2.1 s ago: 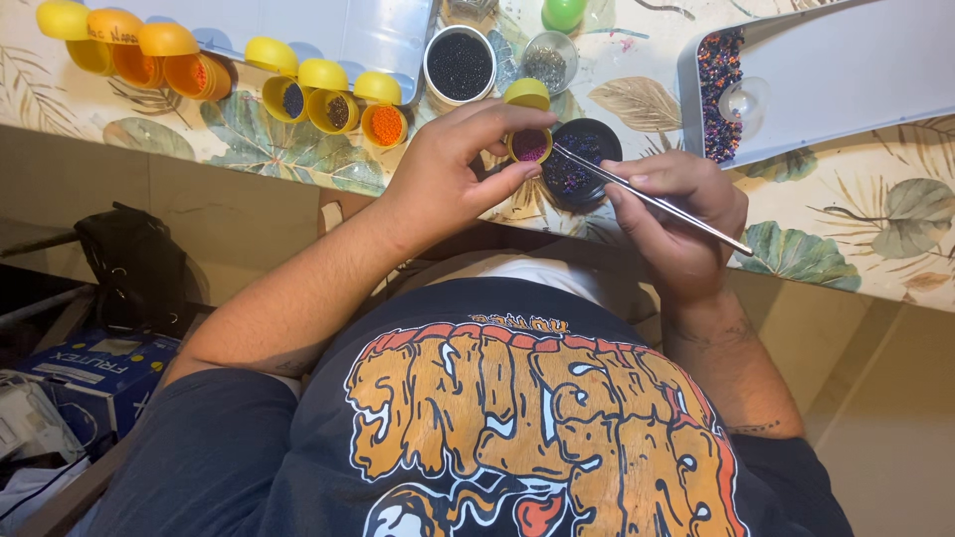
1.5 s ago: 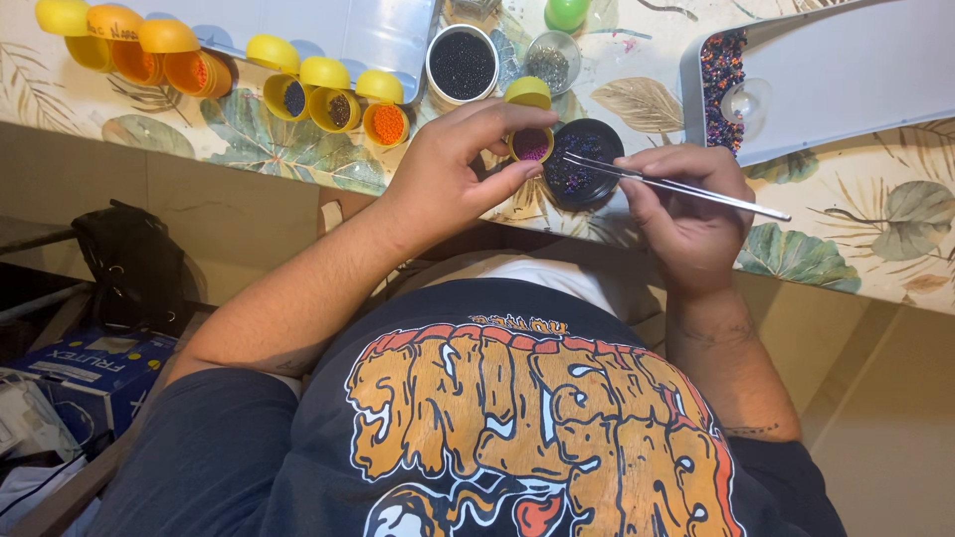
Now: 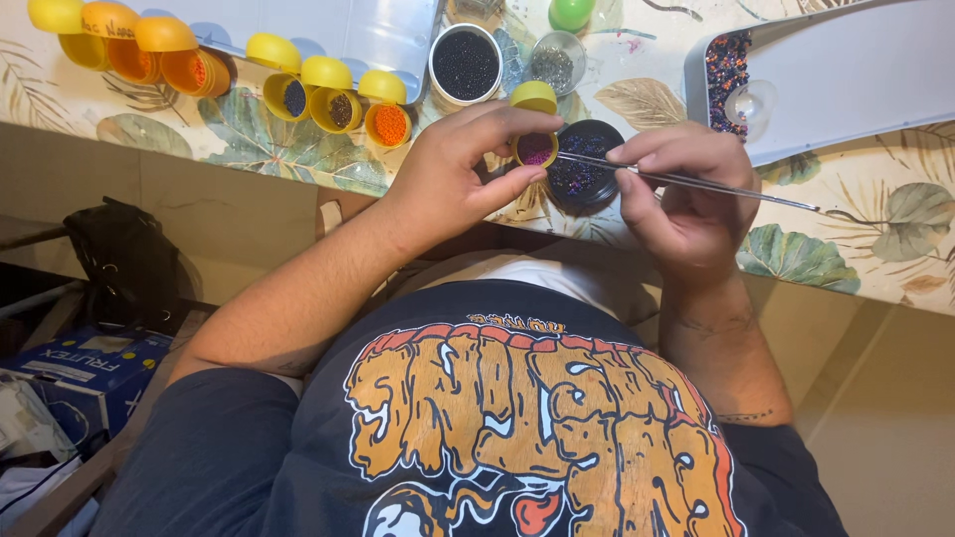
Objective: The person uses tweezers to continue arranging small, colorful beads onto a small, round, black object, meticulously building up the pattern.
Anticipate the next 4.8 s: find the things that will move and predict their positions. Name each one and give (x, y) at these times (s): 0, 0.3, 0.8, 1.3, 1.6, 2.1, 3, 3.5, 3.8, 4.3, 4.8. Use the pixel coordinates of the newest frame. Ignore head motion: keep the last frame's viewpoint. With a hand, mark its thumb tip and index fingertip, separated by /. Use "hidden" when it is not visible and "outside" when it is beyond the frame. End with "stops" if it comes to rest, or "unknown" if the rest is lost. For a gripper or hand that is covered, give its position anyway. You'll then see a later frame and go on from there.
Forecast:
metal tweezers: (688, 182) (676, 187) (684, 172) (679, 172) (671, 177) (722, 165) (687, 189) (669, 185) (668, 186) (671, 187) (665, 175)
right hand: (622, 168)/(653, 164) (614, 176)/(644, 165) (631, 170)/(655, 165) (634, 172)/(639, 169) (628, 177)/(636, 169) (652, 164)/(671, 160) (633, 181)/(640, 183) (617, 179)/(626, 179) (617, 179)/(623, 178) (622, 180)/(627, 179) (595, 167)/(610, 158)

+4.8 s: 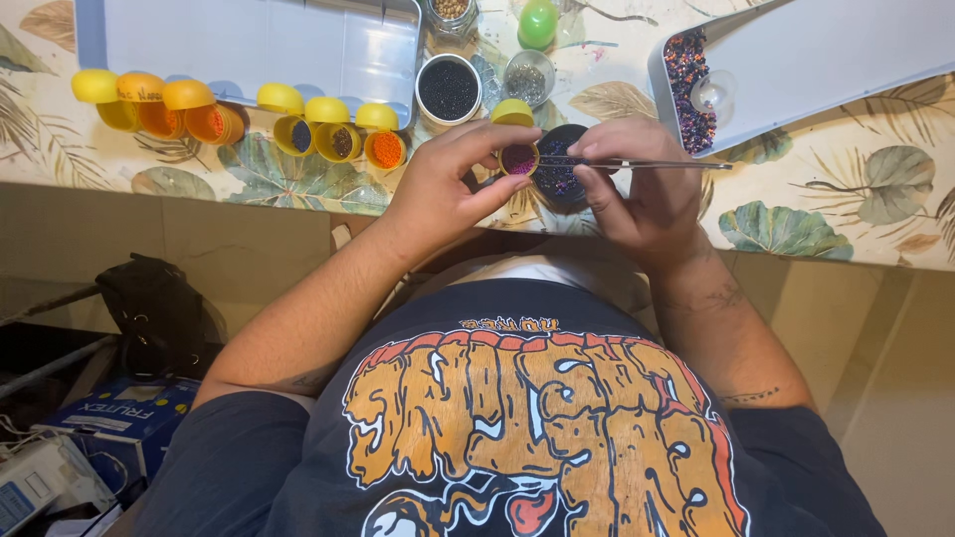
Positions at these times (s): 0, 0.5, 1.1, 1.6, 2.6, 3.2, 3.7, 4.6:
metal tweezers: (636, 164) (655, 177) (637, 181) (638, 179) (641, 167) (660, 175) (641, 175) (669, 168)
right hand: (572, 165)/(585, 155) (600, 175)/(608, 176) (591, 181)/(599, 180) (591, 180)/(596, 178) (590, 172)/(599, 158) (612, 173)/(618, 172) (592, 177)/(597, 178) (609, 169)/(619, 166)

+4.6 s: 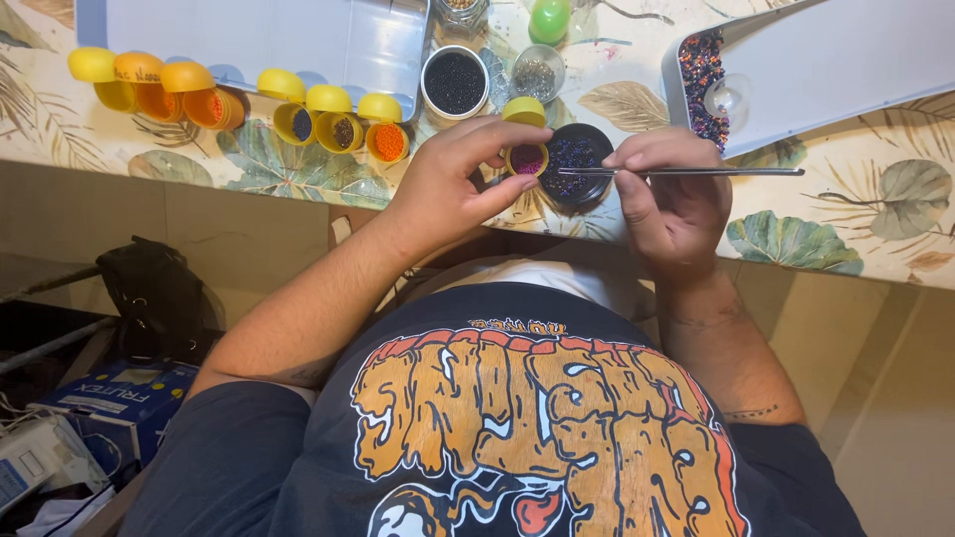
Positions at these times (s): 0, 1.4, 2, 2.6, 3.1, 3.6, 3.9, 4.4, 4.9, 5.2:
metal tweezers: (680, 172) (655, 184) (671, 172) (659, 178) (652, 183) (679, 165) (651, 162) (710, 178) (620, 139) (555, 123)
left hand: (542, 177)/(550, 130) (539, 176)/(550, 130) (541, 176)/(549, 130) (541, 176)/(550, 130) (541, 175)/(549, 131) (541, 176)/(549, 129) (541, 175)/(549, 127) (533, 177)/(547, 138) (536, 194)/(546, 154) (515, 203)/(522, 156)
right hand: (619, 170)/(629, 167) (602, 180)/(608, 181) (618, 171)/(626, 171) (599, 180)/(610, 180) (597, 179)/(603, 183) (613, 167)/(624, 159) (592, 164)/(604, 152) (686, 165)/(705, 156) (551, 185)/(570, 128) (506, 160)/(500, 111)

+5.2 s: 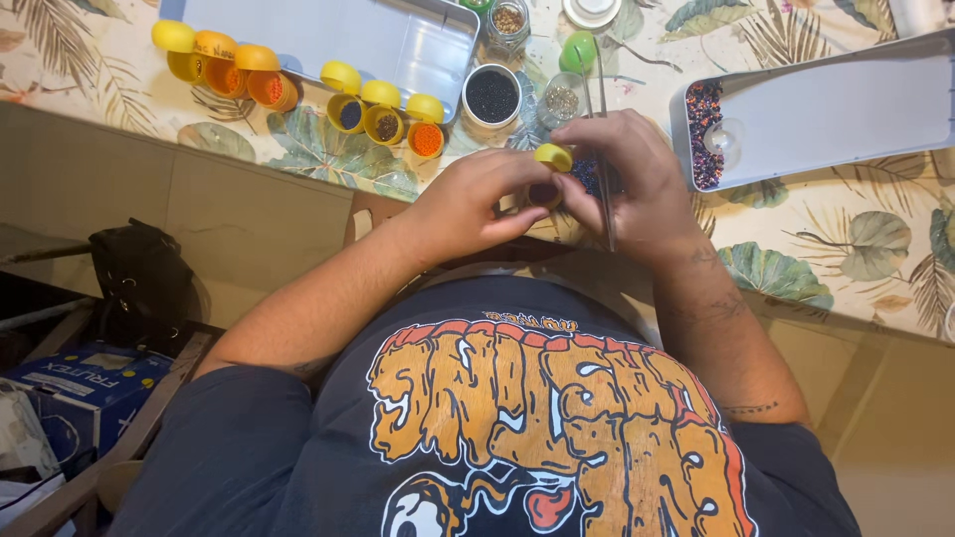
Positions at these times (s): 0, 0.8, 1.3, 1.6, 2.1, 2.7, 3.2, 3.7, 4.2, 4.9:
metal tweezers: (601, 146) (414, 74) (379, 65) (391, 69) (406, 74) (488, 64) (693, 90) (686, 184) (683, 212) (685, 206)
yellow capsule of magenta beads: (546, 186) (400, 142) (378, 120) (375, 118) (359, 103) (366, 92) stops
left hand: (550, 215)/(563, 175) (401, 161)/(376, 122) (372, 134)/(349, 107) (371, 131)/(354, 109) (354, 132)/(343, 99) (368, 125)/(363, 98) (413, 124)/(420, 104) (398, 128)/(402, 100) (407, 133)/(408, 130) (398, 136)/(404, 131)
right hand: (554, 173)/(558, 130) (413, 118)/(386, 74) (381, 89)/(358, 55) (389, 92)/(371, 54) (405, 111)/(392, 69) (445, 80)/(458, 34) (643, 91)/(644, 85) (653, 179)/(654, 179) (657, 204)/(657, 199) (659, 199)/(659, 197)

